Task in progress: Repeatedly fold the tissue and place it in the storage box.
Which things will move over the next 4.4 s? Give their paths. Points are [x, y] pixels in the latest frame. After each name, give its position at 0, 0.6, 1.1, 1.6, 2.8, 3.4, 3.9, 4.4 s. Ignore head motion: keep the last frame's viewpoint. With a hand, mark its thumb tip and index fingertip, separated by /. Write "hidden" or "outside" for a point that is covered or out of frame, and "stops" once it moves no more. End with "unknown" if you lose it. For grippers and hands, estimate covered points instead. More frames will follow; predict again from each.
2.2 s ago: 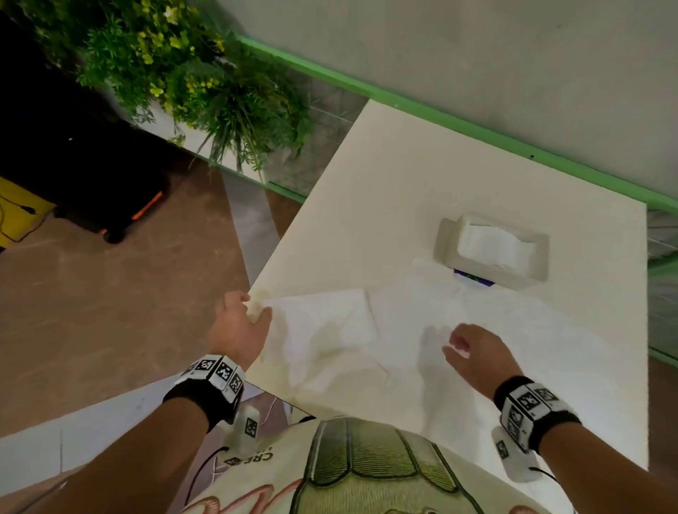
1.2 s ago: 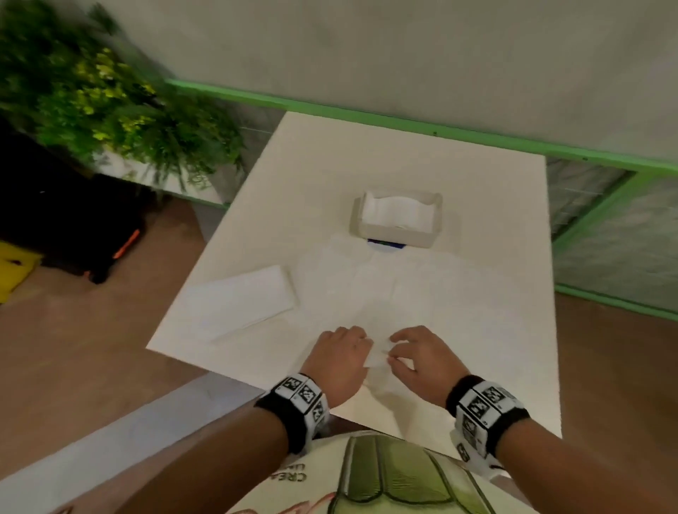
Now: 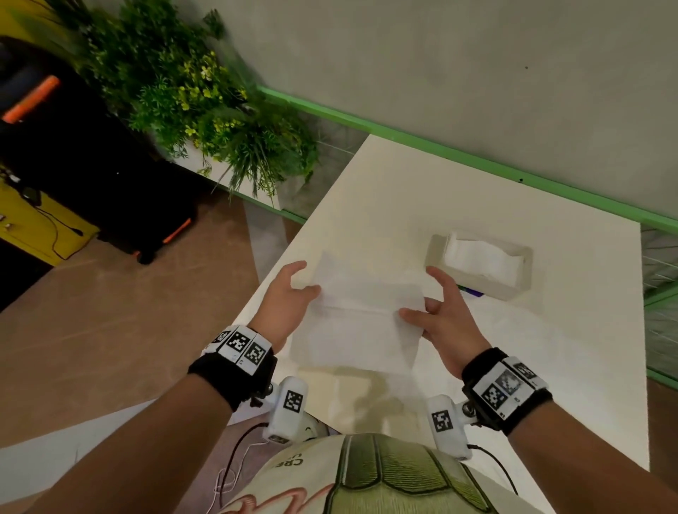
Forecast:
white tissue: [360, 318] [322, 300] [310, 313] [309, 325] [307, 320] stops
left hand: [320, 283]/[310, 260] [291, 300]/[296, 277] [278, 292]/[272, 299] [267, 304]/[267, 318] [273, 321]/[270, 334] [368, 381]/[363, 394] [354, 398]/[350, 410] [378, 401]/[375, 410]
right hand: [402, 314]/[421, 273] [346, 290]/[344, 287] [337, 293]/[342, 300] [343, 295]/[358, 315] [466, 427]/[476, 407] [451, 441]/[447, 418] [473, 426]/[472, 430] [466, 419]/[489, 418]

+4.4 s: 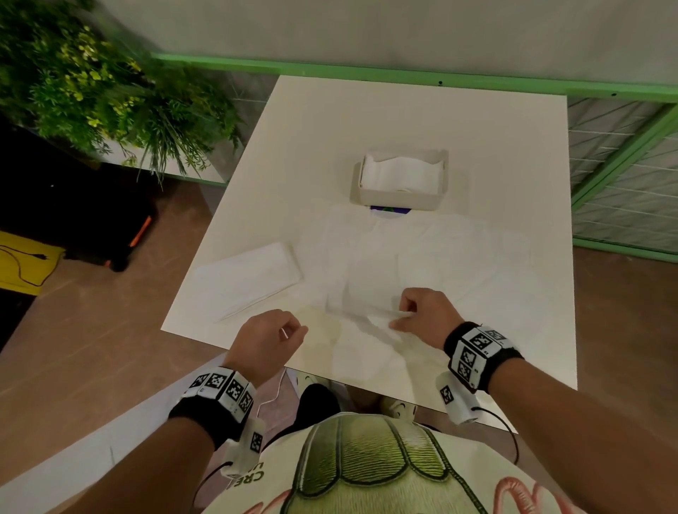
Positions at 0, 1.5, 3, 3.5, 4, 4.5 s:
white tissue: [371, 299] [257, 299] [241, 276] stops
white tissue: hidden hidden hidden [399, 317] [404, 319] [431, 292]
left hand: [304, 329]/[299, 338] [239, 287]/[255, 287] [245, 277]/[240, 278] [329, 316]/[328, 318] [339, 325]/[338, 327] [429, 311]/[405, 257]
right hand: [393, 326]/[410, 319] [250, 296]/[250, 277] [395, 359]/[412, 338] [421, 342]/[425, 343] [424, 325]/[430, 330] [440, 248]/[449, 259]

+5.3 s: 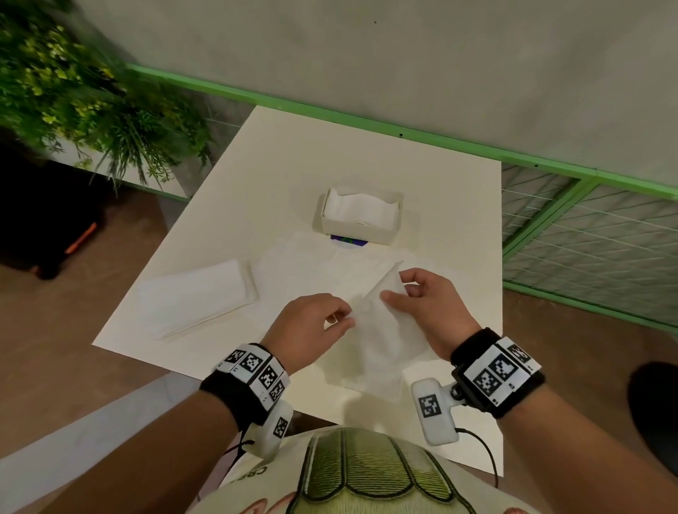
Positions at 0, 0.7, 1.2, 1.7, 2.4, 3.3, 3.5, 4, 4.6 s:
white tissue: [383, 329] [349, 309] [334, 311] [233, 304] [185, 309] [188, 294] [182, 290] [174, 294] [184, 293]
left hand: [352, 321]/[350, 317] [321, 301]/[322, 307] [269, 288]/[271, 296] [213, 277]/[212, 292] [149, 311]/[146, 318] [150, 287]/[148, 290] [140, 289]/[144, 290] [136, 291]/[142, 290] [140, 297]/[143, 298]
right hand: [379, 293]/[389, 288] [370, 320]/[370, 277] [387, 302]/[389, 293] [233, 287]/[224, 251] [228, 285]/[231, 284] [217, 258]/[230, 272] [222, 269]/[215, 265] [221, 289]/[203, 258] [231, 247]/[225, 263]

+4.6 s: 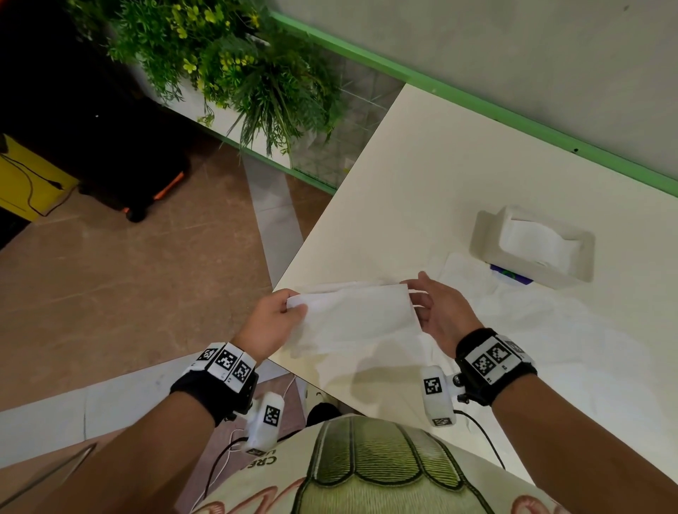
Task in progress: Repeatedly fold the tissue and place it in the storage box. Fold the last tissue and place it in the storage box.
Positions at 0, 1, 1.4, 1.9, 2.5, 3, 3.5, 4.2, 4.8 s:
stack of folded white tissues: [346, 308] [346, 308] [343, 316] [361, 299] [533, 288] [562, 240] [555, 236] [537, 246] [549, 249]
left hand: [302, 308]/[307, 310] [313, 295]/[304, 269] [316, 315]/[304, 295] [327, 288]/[319, 270] [490, 275]/[488, 224] [519, 233]/[526, 224] [517, 233]/[521, 220] [501, 250]/[500, 227] [511, 240]/[516, 213]
right hand: [416, 276]/[400, 289] [384, 295]/[383, 263] [380, 308]/[377, 287] [393, 293]/[400, 278] [561, 299]/[584, 283] [598, 258]/[607, 241] [586, 254]/[589, 235] [568, 261]/[574, 249] [595, 261]/[608, 241]

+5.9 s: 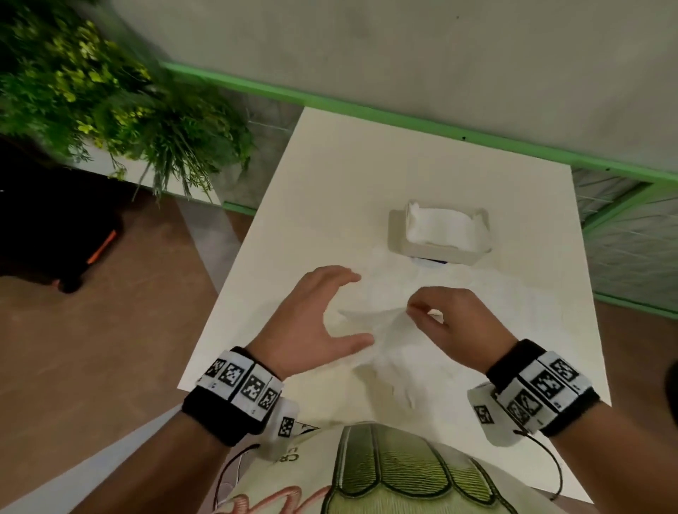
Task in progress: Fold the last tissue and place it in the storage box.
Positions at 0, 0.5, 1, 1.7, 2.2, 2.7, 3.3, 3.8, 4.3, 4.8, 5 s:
white tissue: [390, 337] [310, 329] [286, 349] [273, 352] [278, 347] [278, 347] [278, 347] [278, 347] hidden hidden hidden
white tissue: hidden hidden hidden hidden hidden [435, 346] [442, 357] [321, 384] [280, 360] [276, 346] [274, 340]
left hand: [370, 337]/[360, 277] [273, 283]/[270, 308] [250, 329]/[247, 344] [239, 354]/[227, 342] [241, 342]/[210, 320] [404, 347]/[385, 335] [413, 337]/[409, 336] [272, 363]/[273, 373] [232, 358]/[232, 362] [227, 346]/[223, 336] [226, 347]/[216, 336]
right hand: [411, 312]/[412, 319] [348, 322]/[356, 328] [326, 330]/[324, 332] [411, 360]/[428, 334] [425, 362]/[431, 354] [507, 379]/[501, 368] [473, 348]/[467, 315] [354, 368]/[371, 368] [320, 334]/[340, 337] [321, 321]/[327, 329] [357, 322]/[362, 327]

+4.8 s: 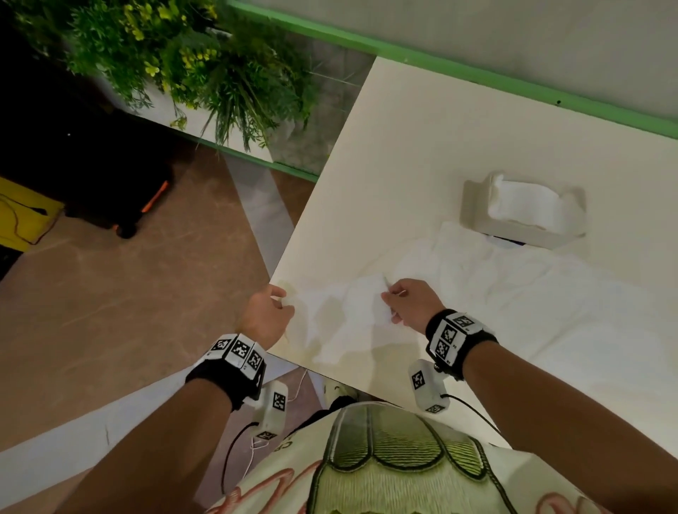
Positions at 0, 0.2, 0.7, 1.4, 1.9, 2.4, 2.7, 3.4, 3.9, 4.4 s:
white tissue: hidden hidden hidden [509, 363] [557, 338] [546, 322] [475, 303] [354, 333] [334, 311] [340, 315]
left hand: [289, 307]/[284, 296] [287, 307]/[277, 296] [335, 313]/[332, 301] [475, 350]/[469, 350] [510, 354]/[500, 347] [525, 315]/[517, 291] [464, 292]/[467, 293] [303, 350]/[295, 356] [291, 326]/[280, 337] [292, 328]/[279, 357]
right hand: [385, 293]/[390, 301] [425, 297]/[429, 303] [523, 365]/[524, 346] [538, 391]/[537, 377] [589, 324]/[605, 338] [582, 279]/[587, 288] [508, 266]/[521, 244] [395, 319]/[392, 316] [379, 290]/[382, 276] [500, 394]/[520, 370]

